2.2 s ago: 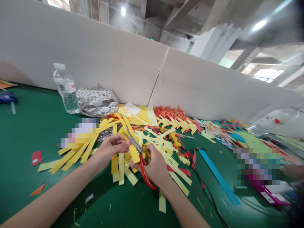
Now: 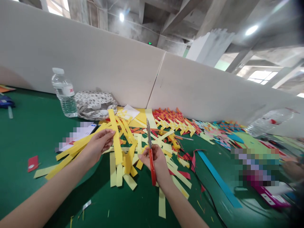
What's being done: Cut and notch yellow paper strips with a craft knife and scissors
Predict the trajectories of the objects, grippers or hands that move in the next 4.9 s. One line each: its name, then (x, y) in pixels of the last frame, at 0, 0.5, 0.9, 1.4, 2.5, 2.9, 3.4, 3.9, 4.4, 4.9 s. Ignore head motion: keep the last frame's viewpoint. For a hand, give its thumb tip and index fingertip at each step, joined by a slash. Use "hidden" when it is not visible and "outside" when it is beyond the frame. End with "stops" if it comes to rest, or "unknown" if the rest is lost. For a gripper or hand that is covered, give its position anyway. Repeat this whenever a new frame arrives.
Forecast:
red-handled scissors: (151, 151) (150, 151) (154, 149) (153, 150) (148, 152) (150, 151) (146, 153) (147, 152) (147, 154) (142, 157)
yellow paper strip: (115, 136) (133, 144) (138, 147) (137, 145) (132, 151) (131, 149) (132, 152) (133, 150) (133, 150) (130, 147)
left hand: (118, 132)/(114, 135) (139, 160)/(136, 159) (141, 156)/(137, 158) (138, 153)/(135, 151) (131, 144)/(129, 147) (130, 142)/(127, 145) (131, 144)/(128, 147) (132, 146)/(129, 145) (130, 145)/(128, 145) (128, 141)/(125, 142)
right hand: (140, 155)/(147, 151) (138, 158)/(146, 150) (140, 154)/(149, 148) (138, 159)/(147, 149) (135, 160)/(145, 152) (137, 158)/(147, 151) (133, 166)/(144, 154) (134, 164)/(145, 153) (133, 165)/(145, 154) (136, 163)/(144, 153)

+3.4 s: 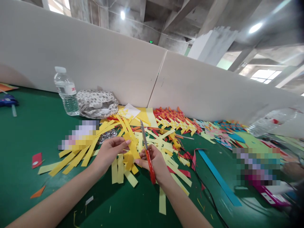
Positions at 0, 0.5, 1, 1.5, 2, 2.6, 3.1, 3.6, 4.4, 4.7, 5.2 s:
red-handled scissors: (147, 151) (148, 151) (148, 152) (143, 155) (142, 156) (142, 157) (143, 155) (146, 155) (142, 155) stops
right hand: (134, 164)/(145, 152) (135, 162)/(146, 151) (134, 163)/(146, 152) (137, 160)/(145, 151) (136, 163)/(144, 152) (137, 162)/(146, 156) (137, 161)/(148, 158) (139, 159)/(147, 150) (137, 161)/(146, 156) stops

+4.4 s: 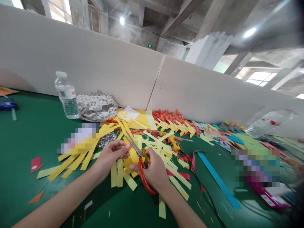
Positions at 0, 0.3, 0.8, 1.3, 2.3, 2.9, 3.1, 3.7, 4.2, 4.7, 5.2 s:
red-handled scissors: (142, 158) (142, 158) (142, 158) (147, 155) (147, 155) (148, 154) (149, 154) (149, 154) (147, 155) (140, 158) (141, 158)
yellow paper strip: (133, 153) (133, 153) (133, 153) (133, 154) (133, 153) (132, 152) (132, 152) (133, 152) (125, 143) (131, 153) (132, 152)
left hand: (131, 147)/(128, 147) (131, 146)/(128, 147) (132, 149)/(129, 149) (132, 148)/(129, 149) (131, 145)/(128, 147) (130, 145)/(126, 146) (129, 145)/(126, 146) (132, 148)/(128, 149) (122, 137)/(119, 138) (130, 145)/(127, 146) (130, 146)/(127, 147)

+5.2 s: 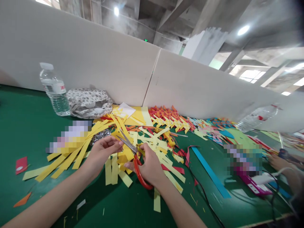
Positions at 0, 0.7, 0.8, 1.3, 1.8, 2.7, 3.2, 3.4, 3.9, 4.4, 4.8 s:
red-handled scissors: (136, 155) (137, 156) (137, 156) (136, 157) (136, 156) (145, 150) (141, 152) (140, 153) (136, 156) stops
yellow paper strip: (126, 149) (126, 150) (125, 151) (126, 152) (126, 152) (127, 152) (126, 151) (121, 146) (120, 143) (127, 151) (128, 152)
left hand: (125, 142)/(121, 143) (123, 143)/(120, 143) (123, 143)/(120, 143) (124, 146)/(122, 143) (124, 148)/(120, 144) (128, 149)/(123, 147) (124, 141)/(121, 141) (117, 134)/(114, 134) (113, 132)/(110, 132) (121, 140)/(118, 140) (123, 140)/(120, 141)
right hand: (129, 164)/(139, 153) (129, 166)/(140, 157) (129, 166)/(139, 156) (127, 166)/(139, 158) (128, 165)/(142, 159) (130, 158)/(139, 151) (128, 162)/(138, 153) (131, 161)/(140, 154) (129, 166)/(139, 159) (127, 166)/(138, 158) (127, 167)/(138, 156)

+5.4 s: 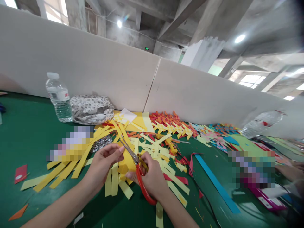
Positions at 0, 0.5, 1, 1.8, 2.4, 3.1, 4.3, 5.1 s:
red-handled scissors: (138, 165) (139, 164) (138, 164) (144, 160) (150, 155) (143, 159) (138, 165) (138, 164)
right hand: (129, 175)/(140, 166) (130, 174)/(143, 167) (130, 174)/(143, 168) (129, 174)/(141, 160) (135, 162)/(144, 155) (134, 165)/(143, 158) (132, 170)/(142, 164) (132, 169)/(144, 164)

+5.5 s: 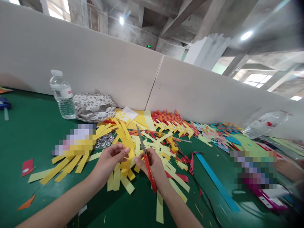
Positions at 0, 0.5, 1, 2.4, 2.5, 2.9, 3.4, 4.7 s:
red-handled scissors: (146, 156) (145, 157) (145, 158) (151, 152) (151, 152) (152, 152) (151, 152) (146, 157)
yellow paper strip: (130, 156) (132, 155) (130, 155) (119, 153) (119, 153) (119, 153) (119, 153) hidden
yellow paper strip: hidden hidden hidden (90, 143) (90, 143) (95, 135) (100, 136) (132, 166)
left hand: (131, 149)/(128, 150) (133, 152)/(131, 151) (126, 143)/(123, 143) unknown
right hand: (134, 161)/(142, 157) (131, 167)/(141, 157) (130, 174)/(140, 158) (138, 155)/(146, 153) (139, 154)/(146, 152) (139, 154)/(146, 153) (138, 154)/(147, 153) (133, 165)/(142, 157)

